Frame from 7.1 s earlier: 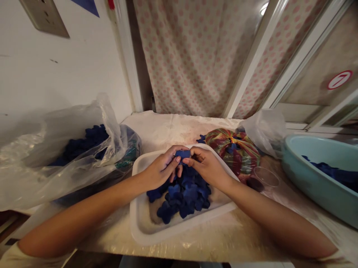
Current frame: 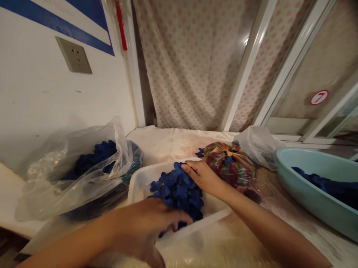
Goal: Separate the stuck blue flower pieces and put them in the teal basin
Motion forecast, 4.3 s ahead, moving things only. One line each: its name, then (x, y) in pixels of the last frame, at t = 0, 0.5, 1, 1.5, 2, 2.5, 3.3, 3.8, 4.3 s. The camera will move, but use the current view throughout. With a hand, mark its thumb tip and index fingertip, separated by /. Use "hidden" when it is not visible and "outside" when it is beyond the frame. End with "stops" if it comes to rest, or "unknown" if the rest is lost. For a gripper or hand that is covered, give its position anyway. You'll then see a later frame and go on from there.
left hand: outside/(191, 221) (187, 171)/(183, 176) (186, 173)/(181, 181) (173, 161)/(173, 168) (183, 168)/(180, 173) (186, 171)/(180, 179) (184, 170)/(179, 174) (179, 165)/(176, 169) (178, 160)/(173, 171)
right hand: (181, 165)/(193, 175) (181, 162)/(186, 168) (180, 168)/(182, 175) (181, 167)/(185, 171) (181, 166)/(182, 174) (181, 168)/(184, 180) (182, 166)/(183, 174) stops

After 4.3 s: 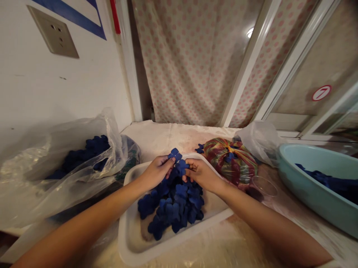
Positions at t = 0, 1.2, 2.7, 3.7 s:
left hand: (177, 158)/(172, 169) (176, 156)/(170, 154) (154, 155)/(148, 152) (161, 163)/(155, 158)
right hand: (178, 170)/(183, 174) (173, 189)/(172, 185) unknown

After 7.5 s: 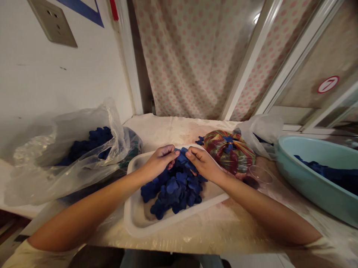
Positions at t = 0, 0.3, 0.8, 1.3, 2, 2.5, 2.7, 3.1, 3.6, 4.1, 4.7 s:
left hand: (182, 152)/(175, 159) (181, 154)/(175, 161) (186, 162)/(183, 167) (185, 160)/(185, 167) (178, 159)/(179, 165) (181, 158)/(178, 163) (184, 158)/(177, 164) (187, 163)/(176, 168) (183, 159)/(173, 163) (184, 157)/(177, 162) (186, 159)/(185, 169)
right hand: (185, 154)/(191, 162) (193, 145)/(197, 148) (186, 155)/(189, 164) (187, 152)/(187, 161) (188, 152)/(192, 153) (198, 142)/(203, 145) (194, 145)/(199, 146) (183, 160)/(189, 165) (196, 141)/(201, 147) (190, 148)/(189, 155) (184, 158)/(186, 161)

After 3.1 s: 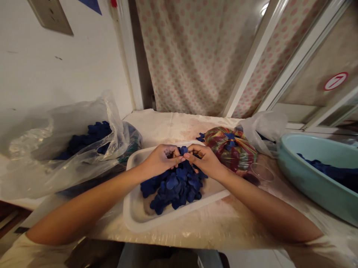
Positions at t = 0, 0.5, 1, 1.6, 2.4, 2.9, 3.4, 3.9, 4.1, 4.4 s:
left hand: (187, 159)/(176, 164) (183, 155)/(173, 159) (184, 153)/(178, 158) (187, 155)/(185, 165) (176, 154)/(168, 161) (178, 151)/(181, 161) (181, 151)/(181, 165) (186, 158)/(177, 170) (186, 160)/(182, 172) (188, 159)/(182, 168)
right hand: (184, 156)/(189, 161) (198, 137)/(202, 143) (191, 144)/(190, 151) (185, 154)/(186, 158) (187, 163)/(180, 159) (185, 160)/(185, 164) (186, 161)/(188, 165) (188, 163)/(191, 163) (183, 164)/(192, 159) (185, 161)/(189, 153)

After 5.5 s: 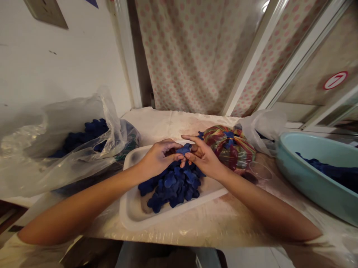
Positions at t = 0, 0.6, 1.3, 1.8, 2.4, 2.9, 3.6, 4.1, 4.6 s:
left hand: (185, 155)/(185, 155) (183, 156)/(177, 165) (183, 154)/(179, 174) (182, 151)/(176, 161) (183, 147)/(184, 146) (185, 150)/(179, 154) (182, 151)/(181, 153) (181, 152)/(179, 154) (181, 148)/(179, 152)
right hand: (185, 155)/(182, 141) (188, 160)/(189, 167) (182, 170)/(182, 180) (193, 148)/(184, 141) (189, 149)/(185, 147) (188, 153)/(189, 157) (185, 153)/(188, 146) (193, 141)/(194, 144) (189, 149)/(190, 137)

